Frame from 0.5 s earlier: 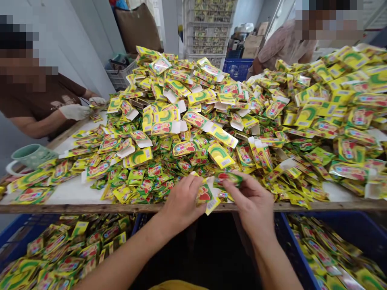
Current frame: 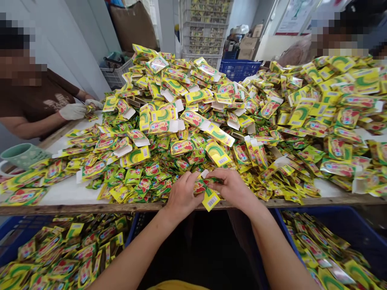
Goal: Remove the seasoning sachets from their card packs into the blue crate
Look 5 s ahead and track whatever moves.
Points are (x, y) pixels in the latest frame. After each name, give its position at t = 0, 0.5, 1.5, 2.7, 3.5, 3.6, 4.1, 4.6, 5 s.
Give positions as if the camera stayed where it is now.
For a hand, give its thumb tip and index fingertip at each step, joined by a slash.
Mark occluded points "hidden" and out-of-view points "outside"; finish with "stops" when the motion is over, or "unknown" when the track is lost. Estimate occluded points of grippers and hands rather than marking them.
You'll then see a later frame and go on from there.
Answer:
yellow card pack: (199, 186) (182, 190) (178, 278) (181, 279) (180, 276) (178, 275) (176, 277) (178, 278) (169, 274)
yellow card pack: (210, 198) (203, 191) stops
small green-yellow seasoning sachets: (213, 181) (183, 173) hidden hidden hidden hidden hidden hidden hidden
left hand: (201, 191)/(202, 174) (188, 182)/(184, 177) (179, 247)/(178, 246) (182, 263)/(185, 253) (182, 256)/(186, 247) (182, 256)/(184, 247) (177, 256)/(181, 249) (179, 268)/(177, 244) (171, 258)/(175, 248)
right hand: (209, 183)/(203, 179) (188, 168)/(183, 166) (184, 243)/(179, 252) (189, 262)/(187, 256) (188, 246)/(189, 253) (188, 247)/(188, 255) (183, 252)/(185, 262) (183, 253)/(181, 250) (175, 261)/(173, 256)

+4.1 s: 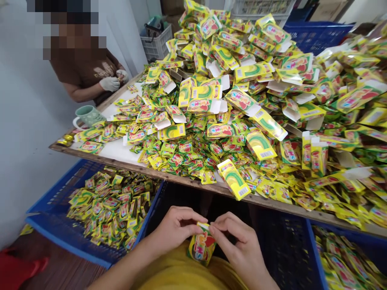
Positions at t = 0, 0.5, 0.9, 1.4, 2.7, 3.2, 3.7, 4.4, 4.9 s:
yellow card pack: (203, 244) (204, 245) (197, 239) (142, 200) hidden hidden hidden hidden hidden
yellow card pack: (234, 180) (234, 180) (234, 180) (234, 180) (234, 180) (245, 185) (213, 189) (207, 213) (206, 210)
small green-yellow seasoning sachets: hidden hidden hidden (190, 172) (200, 171) (245, 200) (253, 186) (216, 196) hidden
left hand: (204, 228)/(208, 224) (206, 239)/(204, 219) (200, 228)/(202, 221) (136, 194)/(132, 188) (192, 175)/(193, 167) (246, 188)/(247, 183) (224, 185)/(226, 175) (222, 213)/(223, 205) (215, 208)/(218, 197)
right hand: (212, 228)/(212, 236) (212, 229)/(207, 225) (204, 232)/(201, 227) (188, 171)/(185, 173) (197, 173)/(198, 170) (251, 204)/(248, 197) (246, 188)/(241, 182) (219, 195)/(211, 191) (212, 196)/(211, 201)

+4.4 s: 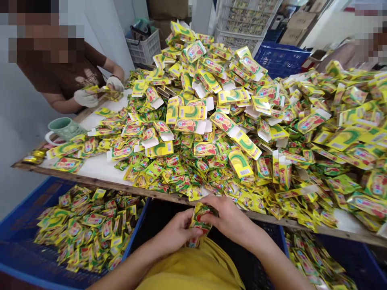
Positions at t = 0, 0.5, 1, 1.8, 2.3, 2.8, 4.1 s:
small green-yellow seasoning sachets: hidden hidden hidden hidden (213, 176) (202, 190) (209, 188)
left hand: (207, 234)/(209, 224) (202, 228)/(204, 215) (195, 223)/(199, 215) (196, 233)/(198, 224) (126, 202)/(121, 199) (183, 184)/(187, 179) (199, 192)/(201, 181)
right hand: (205, 215)/(198, 212) (199, 216)/(197, 222) (195, 219)/(195, 215) (199, 228)/(196, 229) (213, 174)/(218, 169) (201, 189)/(205, 192) (209, 187)/(210, 189)

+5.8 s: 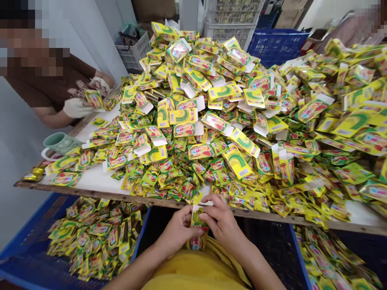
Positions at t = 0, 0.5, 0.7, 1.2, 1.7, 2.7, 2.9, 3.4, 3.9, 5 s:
yellow card pack: (237, 163) (237, 163) (237, 163) (237, 163) (237, 163) (237, 163) (237, 163) (236, 165) (209, 183) (204, 199)
small green-yellow seasoning sachets: hidden hidden hidden hidden hidden (192, 190) (191, 197) (202, 206) (236, 175) (218, 193)
left hand: (207, 234)/(204, 215) (207, 234)/(208, 222) (206, 232)/(208, 220) (195, 216)/(196, 213) (195, 220)/(197, 221) (106, 217)/(100, 213) (140, 205)/(142, 203) (238, 168)/(247, 168) (211, 192)/(212, 186) (203, 192)/(205, 179)
right hand: (202, 213)/(203, 221) (197, 219)/(199, 227) (198, 225)/(197, 234) (200, 215)/(195, 213) (199, 223)/(197, 219) (187, 186)/(193, 186) (189, 194)/(195, 193) (203, 202)/(205, 196) (229, 185)/(233, 175) (222, 190)/(223, 186)

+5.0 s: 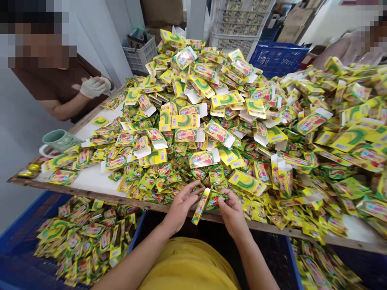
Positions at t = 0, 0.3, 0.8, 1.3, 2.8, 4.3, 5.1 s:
yellow card pack: (201, 206) (202, 202) (203, 195) (206, 196) (203, 201) hidden hidden
small green-yellow seasoning sachets: hidden hidden hidden hidden hidden (255, 207) (221, 189)
left hand: (200, 199)/(203, 186) (207, 199)/(209, 185) (206, 204)/(201, 176) (206, 203)/(205, 179) (201, 193)/(202, 188) (94, 221)/(90, 225) (201, 166)/(204, 149)
right hand: (220, 198)/(221, 194) (219, 197)/(220, 189) (215, 190)/(214, 184) (213, 191)/(209, 186) (209, 191)/(204, 188) (256, 202)/(255, 201) (225, 186)/(221, 182)

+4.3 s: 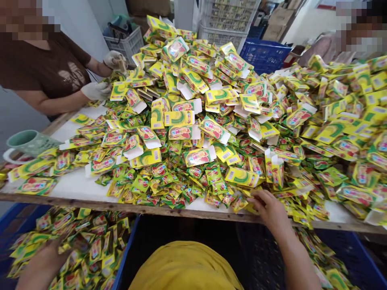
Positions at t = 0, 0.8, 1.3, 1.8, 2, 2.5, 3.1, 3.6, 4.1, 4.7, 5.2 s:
yellow card pack: (200, 156) (201, 154) (202, 193) (200, 193) (198, 195) (198, 200) (201, 198) (199, 198) (198, 200) (187, 199) hidden
small green-yellow seasoning sachets: (251, 201) (219, 186) (214, 186) (205, 189) hidden hidden hidden hidden hidden hidden hidden
small green-yellow seasoning sachets: hidden hidden hidden hidden hidden hidden hidden hidden hidden (237, 203) (220, 192)
left hand: (81, 231)/(76, 236) (198, 164)/(201, 146) (205, 198)/(202, 178) (204, 197)/(201, 192) (203, 200)/(200, 193) (193, 199)/(198, 191) (194, 194)/(194, 191) (193, 192)/(194, 186) (196, 197)/(200, 194) (185, 201)/(189, 192) (117, 225)/(119, 221)
right hand: (252, 196)/(251, 196) (222, 183)/(218, 180) (214, 186)/(214, 182) (207, 187)/(204, 188) (198, 200)/(195, 199) (202, 196)/(199, 193) (205, 192)/(200, 188) (204, 189)/(199, 187) (202, 195)/(200, 191) (238, 199)/(241, 198) (228, 188)/(233, 185)

